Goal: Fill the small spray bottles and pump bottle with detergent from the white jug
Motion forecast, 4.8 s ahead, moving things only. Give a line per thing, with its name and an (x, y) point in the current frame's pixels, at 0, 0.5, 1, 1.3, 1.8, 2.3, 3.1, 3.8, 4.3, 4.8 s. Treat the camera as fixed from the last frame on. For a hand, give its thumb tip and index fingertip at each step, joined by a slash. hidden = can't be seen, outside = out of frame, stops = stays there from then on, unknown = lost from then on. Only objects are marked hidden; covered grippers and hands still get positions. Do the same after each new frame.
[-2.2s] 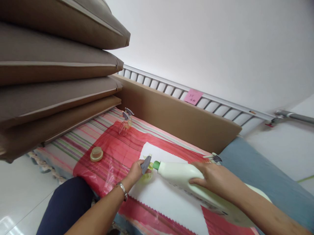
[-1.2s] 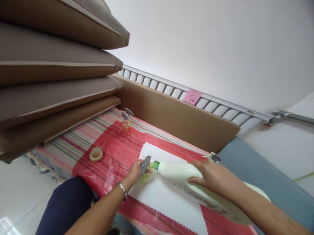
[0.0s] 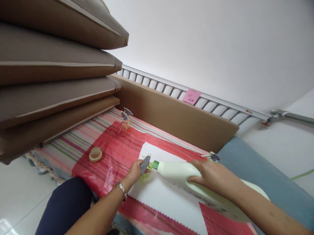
white detergent jug: (202, 189) (203, 190) (206, 203) (194, 185) (181, 175) (183, 178) stops
yellow-green spray bottle: (145, 175) (145, 175) (146, 174) (146, 174) (148, 173) (152, 170) (159, 217) (160, 210) (157, 207) (159, 214)
grey and pale green spray head: (145, 164) (145, 163) (144, 163) (143, 162) (145, 160) (138, 152) (132, 142) (152, 165) (141, 157) (145, 163)
left hand: (152, 170)/(149, 167) (153, 169)/(149, 166) (151, 169)/(149, 163) (151, 168)/(148, 161) (152, 167)/(148, 161) (150, 159)/(146, 151) (137, 137)/(152, 139) (162, 171)/(168, 177) (153, 164)/(156, 168) (158, 175)/(160, 179)
right hand: (190, 177)/(194, 173) (190, 177)/(193, 173) (201, 181)/(202, 180) (205, 179)/(204, 183) (180, 183)/(177, 184) (198, 211)/(190, 199) (171, 215)/(158, 207) (177, 212)/(162, 189) (176, 212)/(162, 188) (179, 228)/(163, 193)

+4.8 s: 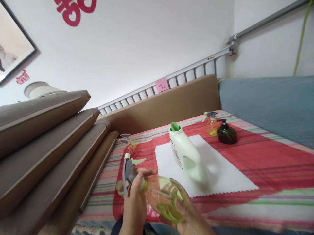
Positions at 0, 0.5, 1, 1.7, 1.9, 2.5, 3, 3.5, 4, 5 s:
yellow-green spray bottle: (167, 198) (167, 199) (169, 208) (163, 204) (162, 202) (159, 200) (162, 203) (162, 202) (160, 205) (158, 208)
grey and pale green spray head: (129, 170) (131, 169) (135, 170) (130, 170) (129, 169) (125, 172) (127, 171) (123, 172) (123, 173) (125, 175)
left hand: (142, 171)/(150, 173) (145, 172)/(149, 174) (149, 174)/(153, 185) (139, 171)/(143, 180) (138, 170)/(143, 177) (135, 171)/(140, 175) (136, 172)/(142, 176) (133, 172)/(141, 172) (135, 173)/(142, 175) (138, 175)/(141, 183)
right hand: (175, 197)/(170, 180) (177, 195)/(171, 182) (175, 189)/(159, 197) (173, 221)/(162, 190) (173, 226)/(173, 185) (168, 210)/(167, 186) (175, 222)/(172, 188) (175, 224)/(175, 186) (173, 219)/(166, 189) (176, 202)/(154, 202)

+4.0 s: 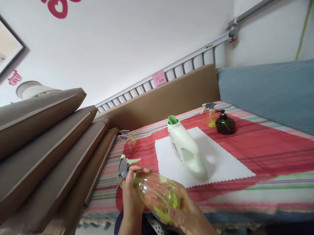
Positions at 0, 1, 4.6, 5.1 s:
grey and pale green spray head: (124, 168) (125, 170) (218, 123) (218, 123)
left hand: (133, 168)/(140, 169) (136, 169)/(139, 177) unknown
right hand: (171, 209)/(165, 181) (174, 193)/(153, 194) unknown

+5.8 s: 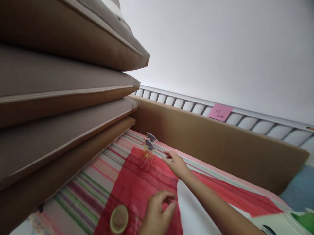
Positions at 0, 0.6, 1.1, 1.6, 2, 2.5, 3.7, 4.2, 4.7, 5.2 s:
pink spray bottle: (146, 159) (157, 170) outside outside outside outside outside outside outside outside
grey and pink spray head: (149, 144) (159, 151) (161, 195) (154, 193) (151, 190) (153, 192) (179, 220) (180, 216) (192, 225) (188, 225)
left hand: (174, 203)/(177, 198) (159, 190)/(159, 176) (181, 210)/(179, 207) (166, 195)/(168, 205) (164, 194)/(166, 202) (166, 196)/(167, 203) (203, 234)/(193, 209) outside/(202, 221) outside/(212, 227) outside
right hand: (162, 156)/(162, 152) (157, 156)/(160, 157) (198, 222)/(190, 206) outside/(193, 225) outside/(201, 223) outside/(195, 225) outside outside outside outside

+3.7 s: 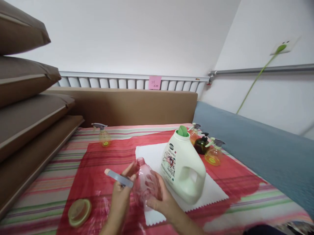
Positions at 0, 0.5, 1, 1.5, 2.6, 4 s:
white detergent jug: (183, 167) (183, 167) (183, 167) (183, 167) (212, 184) (211, 184)
pink spray bottle: (147, 184) (155, 183) (152, 188) (154, 189) (151, 188) (150, 189)
grey and pink spray head: (120, 178) (117, 176) (128, 175) (124, 177) (142, 187) (143, 186)
left hand: (136, 175)/(133, 164) (134, 176)/(136, 168) (141, 176)/(143, 166) (137, 178)/(144, 179) (154, 195)/(154, 177) (154, 195)/(153, 174)
right hand: (149, 203)/(152, 173) (153, 197)/(161, 168) (154, 205)/(159, 174) (207, 184)/(207, 172) (219, 170)/(214, 163) (209, 169)/(204, 158)

